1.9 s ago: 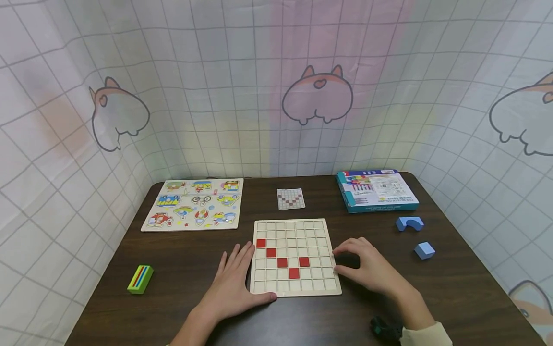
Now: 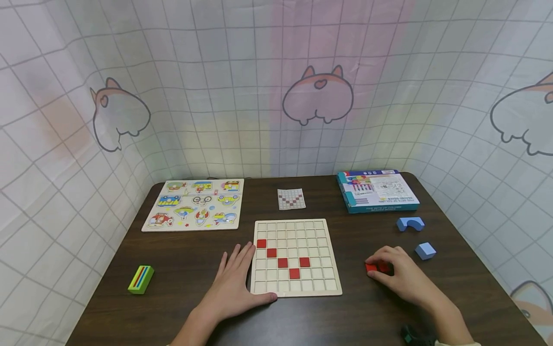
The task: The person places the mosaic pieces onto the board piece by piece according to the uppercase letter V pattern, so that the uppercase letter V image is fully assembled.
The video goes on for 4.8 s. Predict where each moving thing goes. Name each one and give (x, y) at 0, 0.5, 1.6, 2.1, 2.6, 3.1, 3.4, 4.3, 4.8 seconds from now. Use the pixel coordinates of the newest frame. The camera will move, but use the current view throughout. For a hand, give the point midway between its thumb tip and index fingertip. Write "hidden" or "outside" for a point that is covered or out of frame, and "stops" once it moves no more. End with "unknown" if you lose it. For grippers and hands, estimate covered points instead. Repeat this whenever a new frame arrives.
red square mosaic tile: (372, 268) (364, 264) (336, 254) (326, 252) (317, 250) stops
right hand: (362, 263) (355, 260) (328, 252) (319, 250) (311, 248) (308, 248) (308, 248) (326, 249) (341, 253)

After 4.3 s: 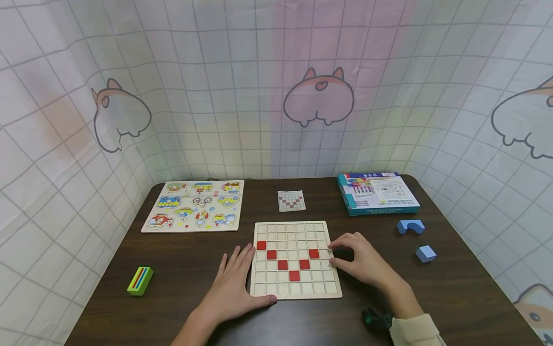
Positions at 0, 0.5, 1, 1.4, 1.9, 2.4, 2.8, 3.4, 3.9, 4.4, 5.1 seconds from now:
red square mosaic tile: (384, 269) (384, 269) (384, 269) (384, 269) (384, 270) (384, 268) (379, 266) (362, 260) (348, 253) (335, 248) (325, 242)
right hand: (326, 251) (341, 256) (354, 259) (363, 263) (371, 266) (372, 265) (367, 262) (352, 256) (340, 250) (328, 244) (319, 239)

